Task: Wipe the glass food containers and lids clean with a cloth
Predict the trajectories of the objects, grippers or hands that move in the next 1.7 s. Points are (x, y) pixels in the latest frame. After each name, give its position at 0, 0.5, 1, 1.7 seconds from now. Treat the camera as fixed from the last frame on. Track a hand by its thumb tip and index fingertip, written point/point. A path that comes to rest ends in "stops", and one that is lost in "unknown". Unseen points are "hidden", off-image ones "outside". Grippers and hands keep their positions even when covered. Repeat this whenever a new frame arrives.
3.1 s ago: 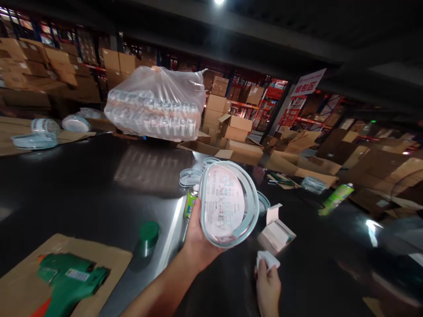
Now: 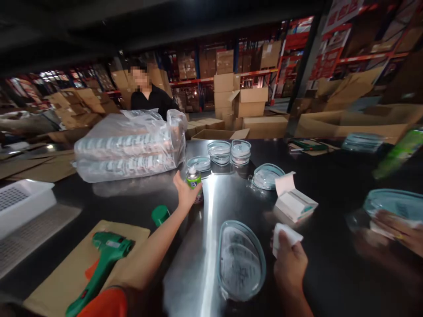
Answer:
white wiping cloth: (286, 237) (282, 235) (277, 230) (267, 223)
green spray can: (194, 186) (206, 196) (227, 207) (228, 207)
left hand: (199, 183)/(180, 171) (213, 184)/(204, 165) (247, 211)/(257, 193) (248, 220)/(259, 209)

